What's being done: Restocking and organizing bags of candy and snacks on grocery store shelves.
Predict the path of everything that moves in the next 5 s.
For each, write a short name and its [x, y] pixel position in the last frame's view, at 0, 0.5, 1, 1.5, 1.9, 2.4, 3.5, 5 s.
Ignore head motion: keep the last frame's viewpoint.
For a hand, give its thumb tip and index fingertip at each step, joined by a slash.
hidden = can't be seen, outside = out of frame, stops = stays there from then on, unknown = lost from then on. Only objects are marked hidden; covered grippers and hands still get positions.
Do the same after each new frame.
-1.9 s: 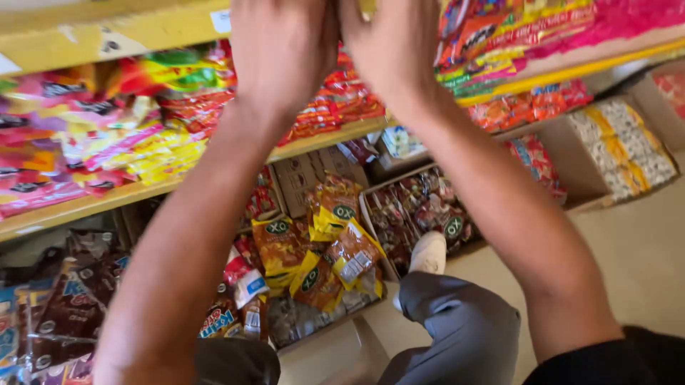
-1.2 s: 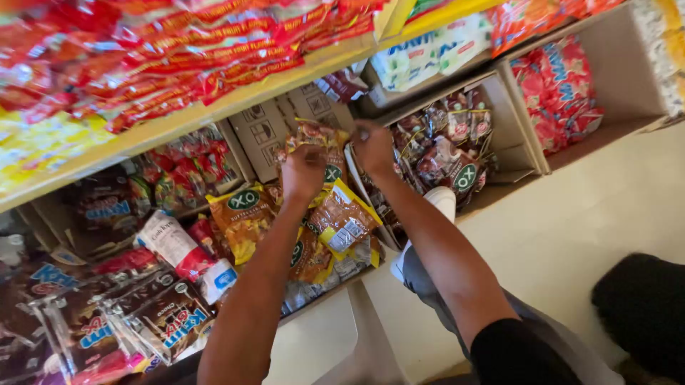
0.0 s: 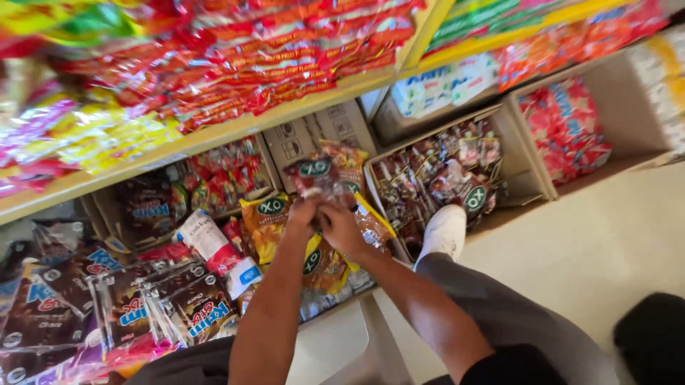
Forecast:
dark red X.O. coffee candy bag: [319, 182] [306, 180] [264, 252] [236, 221] [239, 209] [205, 186] [145, 138] [217, 231]
left hand: [323, 192]/[325, 194] [282, 185]/[270, 181] [208, 181]/[225, 182] [179, 193]/[190, 191] [171, 187]/[193, 195] [164, 201]/[171, 188] [141, 196]/[131, 174] [113, 173]/[162, 180]
right hand: [327, 214]/[324, 207] [325, 173]/[322, 157] [275, 206]/[271, 190] [255, 206]/[248, 171] [263, 179]/[253, 157] [260, 211]/[253, 181] [278, 173]/[272, 154] [241, 250]/[228, 209]

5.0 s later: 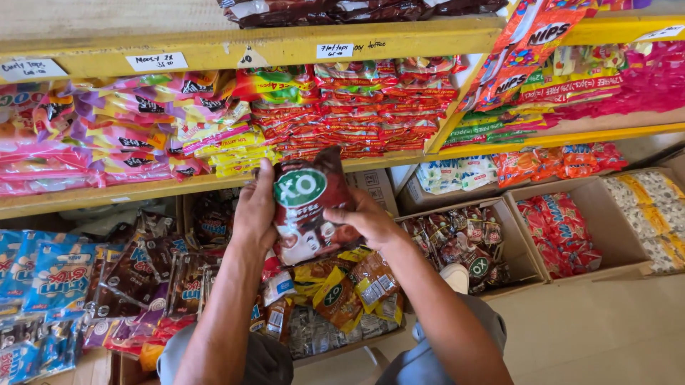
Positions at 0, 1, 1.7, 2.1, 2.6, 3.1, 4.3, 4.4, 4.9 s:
dark red X.O. coffee candy bag: [311, 205] [324, 180] outside outside outside outside hidden hidden hidden
left hand: [265, 163]/[282, 174] [323, 191]/[284, 146] outside outside outside outside [371, 258]/[371, 250] [370, 270]/[370, 263] [393, 284]/[392, 281]
right hand: [325, 218]/[317, 197] [341, 182]/[334, 169] outside outside outside outside [434, 278]/[432, 263] [458, 288]/[456, 276] [472, 292]/[474, 290]

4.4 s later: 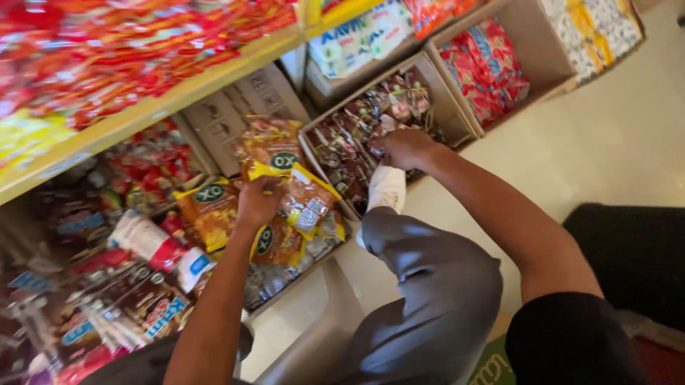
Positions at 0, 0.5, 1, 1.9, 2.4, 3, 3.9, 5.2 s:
dark red X.O. coffee candy bag: [397, 139] [397, 139] [385, 116] [85, 171] [55, 270] [25, 297] [63, 309] outside
left hand: [284, 189]/[281, 181] [322, 188]/[320, 185] [318, 178]/[316, 176] [118, 155]/[106, 126] [76, 202]/[100, 202] [11, 206]/[63, 195] outside/[91, 210] [98, 201]/[39, 143]
right hand: [385, 169]/[382, 156] [408, 157]/[411, 153] [382, 133]/[391, 124] [194, 147]/[189, 121] [146, 240]/[134, 202] [152, 227]/[143, 196] [189, 158]/[186, 158] [170, 186]/[154, 124]

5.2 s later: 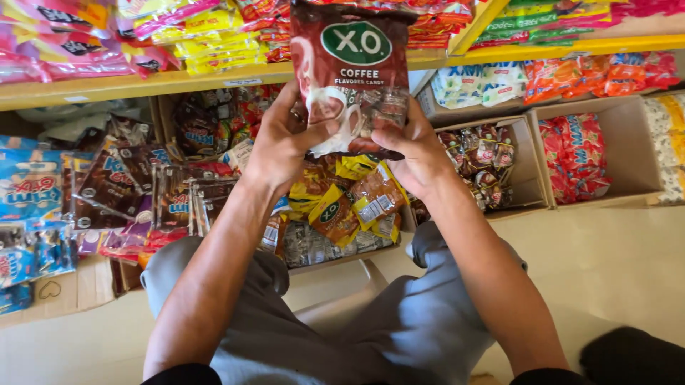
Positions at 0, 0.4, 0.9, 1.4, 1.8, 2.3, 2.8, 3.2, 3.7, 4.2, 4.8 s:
dark red X.O. coffee candy bag: [352, 79] [365, 70] [365, 84] [353, 105] [373, 96] [360, 95] [355, 103] [322, 135] [330, 153] [382, 74] hidden
left hand: [337, 125]/[323, 75] [329, 118]/[333, 103] [322, 102]/[325, 117] [328, 112]/[321, 88] [348, 132]/[337, 117] [314, 123]/[317, 114] [310, 110]/[310, 114] [293, 107]/[291, 101] [295, 104]/[307, 109] [370, 168]/[364, 69] unknown
right hand: [376, 137]/[380, 94] [386, 125]/[396, 77] [388, 126]/[390, 97] [370, 144]/[364, 112] [382, 108]/[380, 91] [359, 121]/[360, 94] [365, 118]/[364, 94] [345, 145]/[341, 118] [354, 131]/[346, 115] [403, 58]/[396, 46] unknown

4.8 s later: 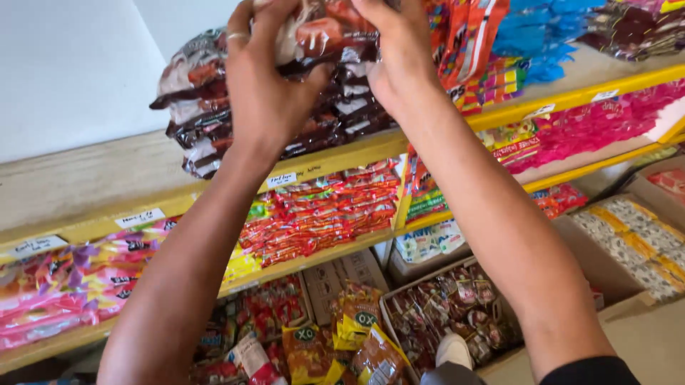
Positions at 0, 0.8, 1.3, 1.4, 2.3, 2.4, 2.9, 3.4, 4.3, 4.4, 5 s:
dark red X.O. coffee candy bag: [324, 27] [361, 4] [359, 29] [363, 41] hidden hidden hidden hidden hidden hidden hidden
yellow X.O. butter caramel candy bag: [379, 359] [379, 359] [379, 359] [379, 359] [379, 359] [379, 359] [373, 338] [335, 336] [262, 339] [265, 340] [266, 331]
left hand: [320, 69]/[288, 1] [355, 16]/outside unknown
right hand: [360, 1]/outside [374, 5]/outside [372, 50]/[370, 11] [373, 65]/[370, 24] [375, 323]/[388, 321] [376, 325]/[387, 324] [338, 321]/[343, 316] [342, 322]/[350, 315] [291, 338]/[288, 312] [293, 336]/[291, 312] [299, 330]/[297, 314]

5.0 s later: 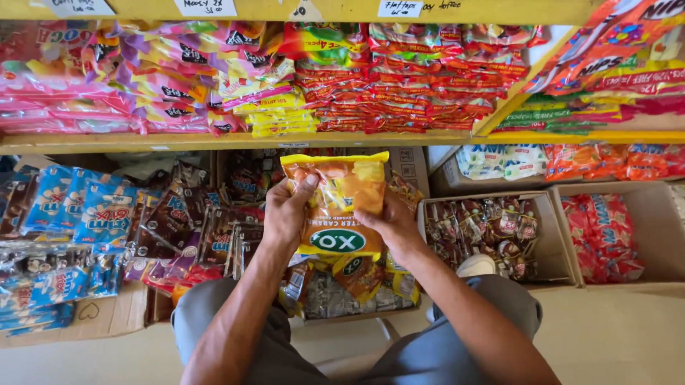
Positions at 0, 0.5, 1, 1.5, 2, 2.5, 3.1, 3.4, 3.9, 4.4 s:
yellow X.O. butter caramel candy bag: [337, 204] [359, 196] [344, 185] [344, 180] [338, 193] [337, 196] [343, 183] [324, 153] outside outside
left hand: [313, 177]/[322, 178] [349, 219]/[347, 198] [331, 189]/[328, 182] [323, 189]/[325, 182] [311, 177]/[320, 184] [310, 176]/[320, 188] [310, 182]/[314, 187] [301, 195]/[274, 150] outside outside
right hand: [357, 212]/[356, 195] [383, 185]/[381, 178] [358, 212]/[364, 181] [362, 208]/[369, 179] [359, 209]/[358, 187] [359, 211]/[358, 194] [362, 206]/[357, 182] [346, 184]/[345, 155] outside outside

